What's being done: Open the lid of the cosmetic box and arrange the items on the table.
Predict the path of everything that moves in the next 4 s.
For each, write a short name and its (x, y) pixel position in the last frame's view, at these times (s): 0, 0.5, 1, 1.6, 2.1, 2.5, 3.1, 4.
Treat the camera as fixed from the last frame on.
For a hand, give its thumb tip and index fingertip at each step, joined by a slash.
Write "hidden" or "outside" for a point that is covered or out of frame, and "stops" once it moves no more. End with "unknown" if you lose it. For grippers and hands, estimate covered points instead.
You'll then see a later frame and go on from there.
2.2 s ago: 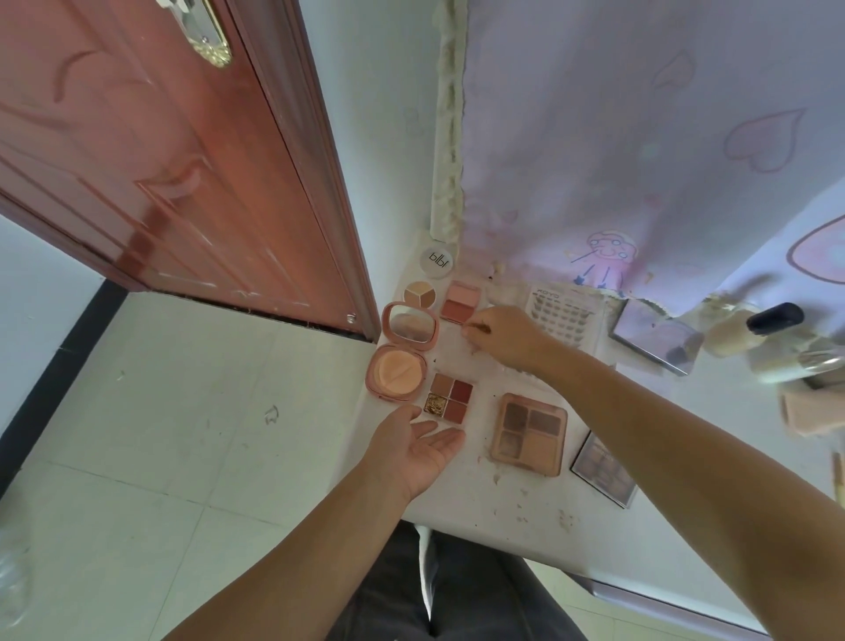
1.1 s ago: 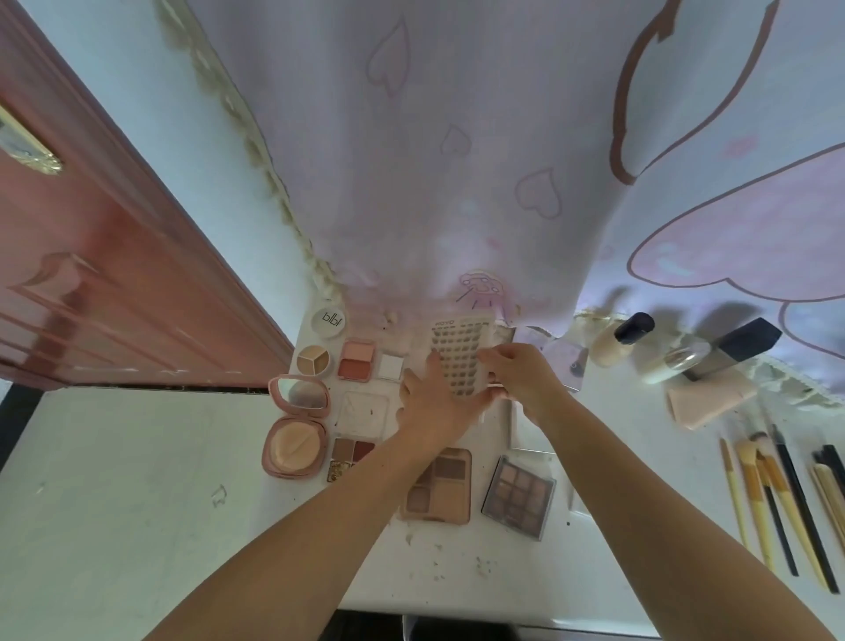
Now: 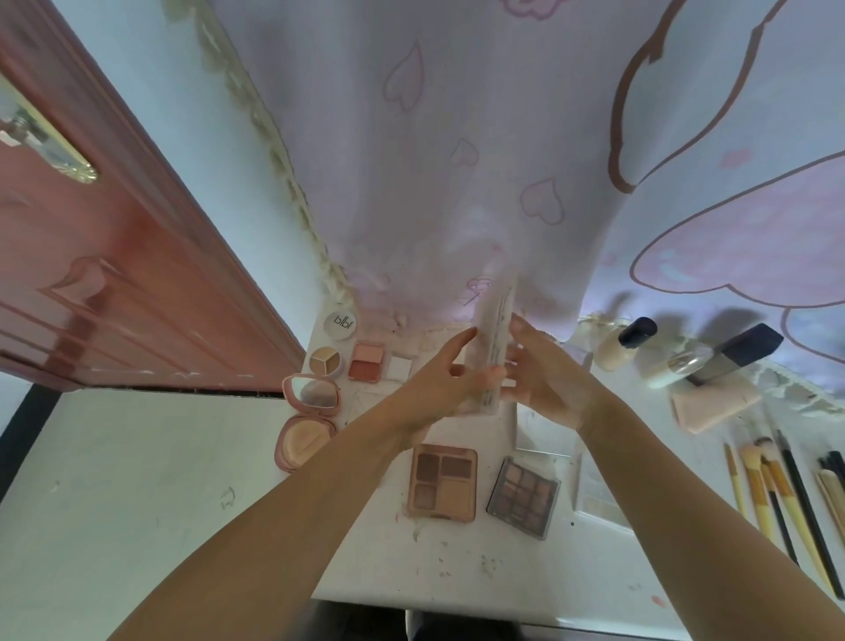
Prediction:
clear false eyelash box: (494, 346) (486, 356) (475, 376) (464, 368) stops
pink four-pan contour palette: (444, 482) (444, 482) (444, 482) (444, 482) (444, 482) (441, 483) (437, 455) (319, 568)
left hand: (513, 367)/(485, 323) (489, 374)/(474, 334) (426, 345)/(435, 335) (424, 342)/(431, 327) (415, 345)/(419, 329) (392, 348)/(402, 331) (399, 442)/(414, 443) (276, 570)/(305, 566)
right hand: (504, 318)/(474, 325) (486, 348)/(471, 312) (521, 376)/(501, 356) (507, 377)/(483, 368) (508, 380)/(491, 363) (441, 467)/(440, 428) (433, 500)/(436, 437) (337, 468)/(328, 484)

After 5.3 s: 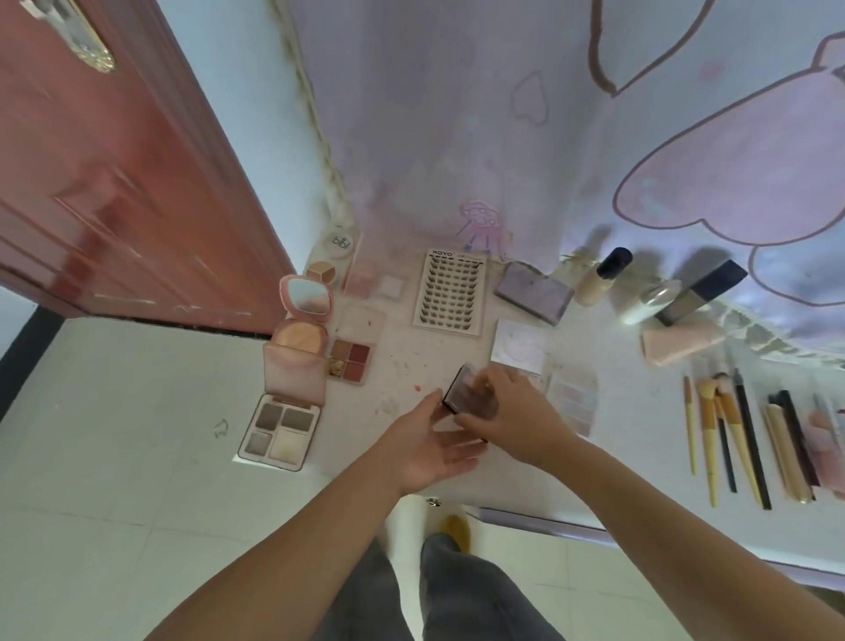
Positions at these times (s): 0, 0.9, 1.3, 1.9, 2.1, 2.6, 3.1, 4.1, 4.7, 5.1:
dark nine-pan eyeshadow palette: (467, 394) (380, 444) (350, 442) stops
square silver mirrored compact: (519, 346) (519, 346) (519, 346) (508, 343) (498, 348) (484, 371) (484, 378) (493, 377) (478, 405) (444, 379)
left hand: (447, 394)/(473, 409) (359, 444)/(379, 445) (336, 464)/(348, 474) (474, 394)/(486, 397) (478, 354)/(500, 364) (467, 358)/(500, 371) (473, 354)/(493, 367) (484, 364)/(501, 376) (460, 387)/(501, 404) (427, 399)/(440, 399)
right hand: (456, 415)/(473, 385) (394, 359)/(392, 377) (355, 363)/(352, 376) (509, 348)/(513, 343) (490, 367)/(502, 346) (478, 401)/(474, 360) (484, 403)/(457, 366) (474, 400)/(459, 346) (494, 330)/(485, 348) (439, 306)/(438, 315)

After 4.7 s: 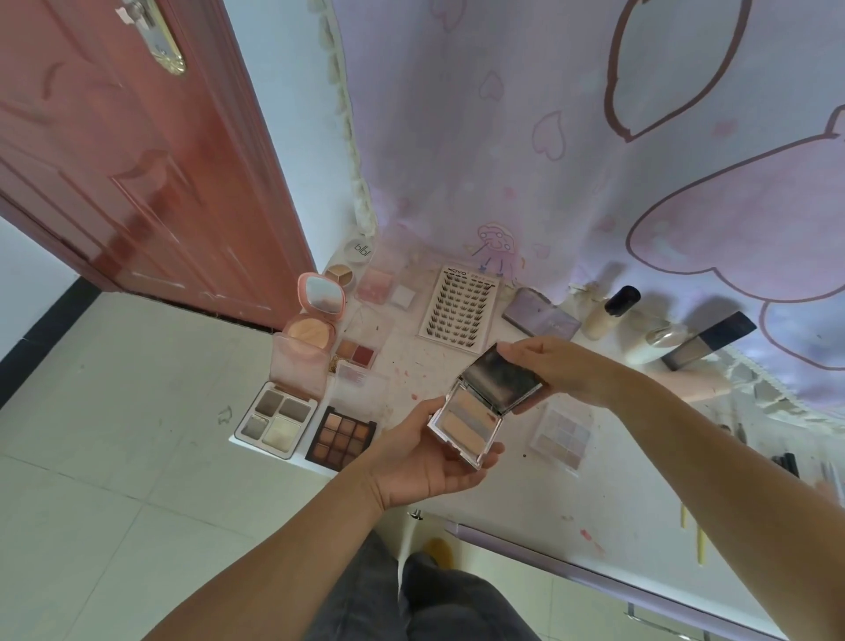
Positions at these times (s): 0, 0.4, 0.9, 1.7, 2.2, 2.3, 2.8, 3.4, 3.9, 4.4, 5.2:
square silver mirrored compact: (467, 420) (439, 391) (419, 378) stops
white nine-pan glitter palette: (561, 437) (561, 437) (561, 437) (546, 431) (452, 459) (439, 469) (407, 451) (403, 448) stops
purple rectangular powder compact: (540, 316) (540, 316) (540, 316) (540, 316) (540, 316) (540, 316) (540, 316) (524, 310) (546, 391) (543, 390) (523, 338)
left hand: (451, 399)/(490, 422) (421, 408)/(433, 410) (429, 402)/(432, 398) (523, 415)/(537, 434) (434, 438)/(472, 456) (417, 453)/(448, 465) (375, 468)/(398, 484) (505, 345)/(515, 354) (542, 365)/(547, 362) (517, 375)/(533, 369) (513, 353)/(512, 356)
right hand: (491, 348)/(482, 365) (443, 320)/(443, 329) (418, 306)/(438, 326) (525, 445)/(536, 408) (473, 398)/(462, 406) (468, 383)/(457, 398) (421, 367)/(442, 388) (529, 326)/(533, 313) (534, 381)/(540, 369) (564, 358)/(553, 376) (535, 288)/(525, 294)

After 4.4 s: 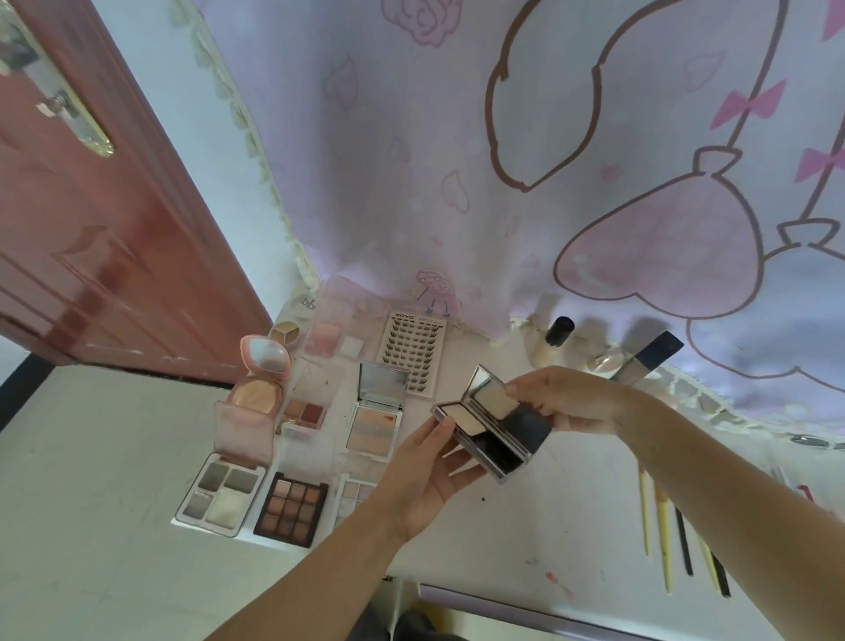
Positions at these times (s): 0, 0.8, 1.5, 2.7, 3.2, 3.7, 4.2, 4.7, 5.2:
purple rectangular powder compact: (486, 431) (471, 376) stops
beige concealer bottle: (545, 352) (545, 352) (538, 350) (486, 457) (426, 501) (433, 442) (431, 413) stops
black concealer cap with applicator wand: (560, 330) (560, 330) (556, 328) (530, 448) (547, 478) (507, 447) (473, 411) (457, 416) (456, 417)
left hand: (457, 419)/(474, 410) (462, 393)/(464, 394) (543, 358)/(545, 336) (506, 495)/(511, 483) (437, 546)/(438, 539) (450, 454)/(450, 429) (450, 418)/(443, 395) (440, 416)/(415, 379) (589, 402)/(574, 359)
right hand: (504, 395)/(497, 414) (478, 325)/(471, 331) (545, 324)/(564, 318) (522, 450)/(510, 424) (554, 488)/(540, 474) (512, 455)/(495, 444) (465, 425)/(471, 404) (450, 426)/(460, 406) (614, 350)/(605, 330)

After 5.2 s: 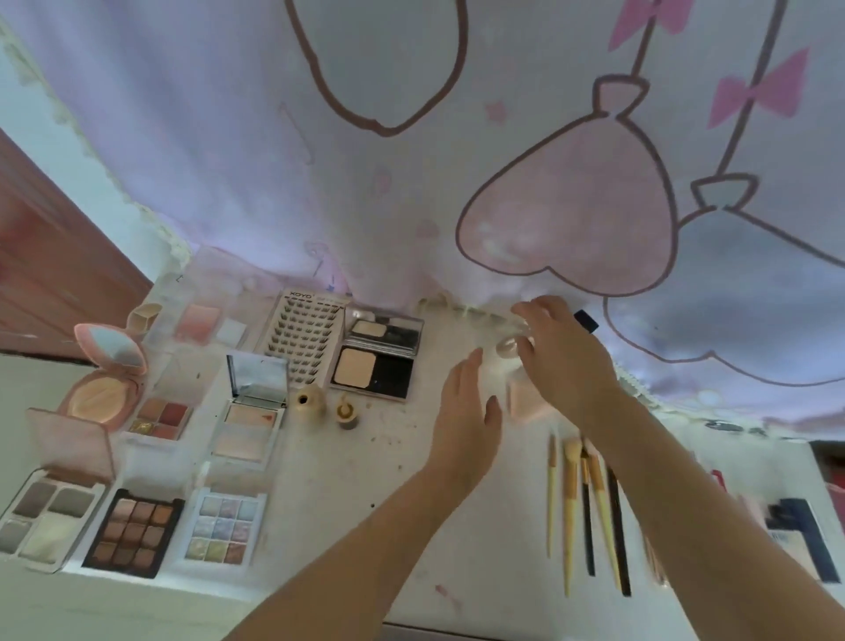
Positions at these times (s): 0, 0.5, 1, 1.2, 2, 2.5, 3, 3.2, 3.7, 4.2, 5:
white oval lotion bottle: (499, 359) (476, 381) (400, 508) (385, 595) (278, 554) (291, 457) stops
shiny silver bottle cap: (511, 346) (486, 371) (436, 496) (405, 544) (397, 492) (337, 459) stops
peach cosmetic tube: (527, 397) (527, 397) (527, 397) (527, 397) (527, 397) (527, 397) (527, 397) (527, 397) (551, 397) (445, 487) (324, 516)
small peach tube cap: (583, 386) (583, 386) (583, 386) (583, 386) (583, 386) (583, 386) (583, 386) (583, 386) (576, 390) (475, 464) (361, 524)
left hand: (495, 394)/(481, 345) (497, 385)/(478, 372) (430, 516)/(415, 476) (407, 561)/(404, 539) (301, 553)/(297, 532) (307, 461)/(286, 446) (410, 493)/(392, 453) (520, 437)/(520, 411) (541, 414)/(535, 386) (456, 501)/(448, 483) (309, 528)/(305, 502)
right hand: (522, 334)/(516, 310) (478, 347)/(503, 376) (417, 500)/(408, 483) (410, 543)/(381, 536) (395, 491)/(390, 475) (340, 452)/(346, 449) (488, 418)/(481, 412) (591, 389)/(573, 377) (567, 374)/(562, 380) (469, 458)/(456, 450) (363, 507)/(371, 493)

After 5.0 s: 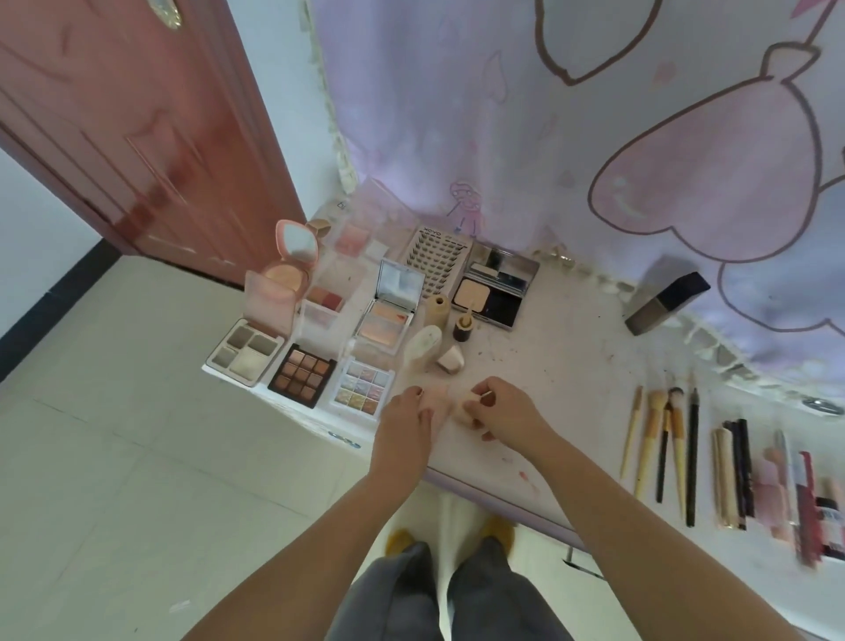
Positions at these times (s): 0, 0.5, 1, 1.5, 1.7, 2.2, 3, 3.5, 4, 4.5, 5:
peach cosmetic tube: (430, 403) (394, 420) (415, 416) stops
square foundation pump bottle: (647, 316) (647, 316) (652, 318) (616, 328) (584, 334) (541, 357) (536, 305) stops
square black foundation cap: (684, 291) (684, 291) (675, 291) (649, 303) (614, 301) (611, 307) (561, 289) stops
slim yellow makeup brush: (631, 431) (631, 431) (631, 431) (631, 431) (631, 431) (631, 431) (631, 431) (631, 431) (633, 408) (515, 369) (510, 389)
yellow makeup brush with golden bristles: (648, 445) (648, 445) (648, 445) (648, 445) (648, 445) (648, 445) (648, 445) (648, 445) (672, 436) (582, 400) (639, 367)
left hand: (426, 401)/(421, 385) (457, 404)/(458, 393) (668, 319)/(655, 297) (644, 327)/(627, 320) (614, 334)/(600, 340) (557, 350)/(548, 359) (555, 299)/(541, 298) (571, 364)/(562, 353) (623, 409)/(610, 406) (511, 372)/(499, 368) (616, 385)/(598, 378)
right hand: (467, 398)/(472, 393) (532, 356)/(529, 353) (665, 290)/(674, 276) (638, 274)/(639, 290) (596, 284)/(607, 304) (613, 295)/(592, 303) (552, 303)/(557, 286) (650, 331)/(637, 327) (643, 429)/(651, 444) (540, 391)/(550, 403) (654, 394)/(654, 401)

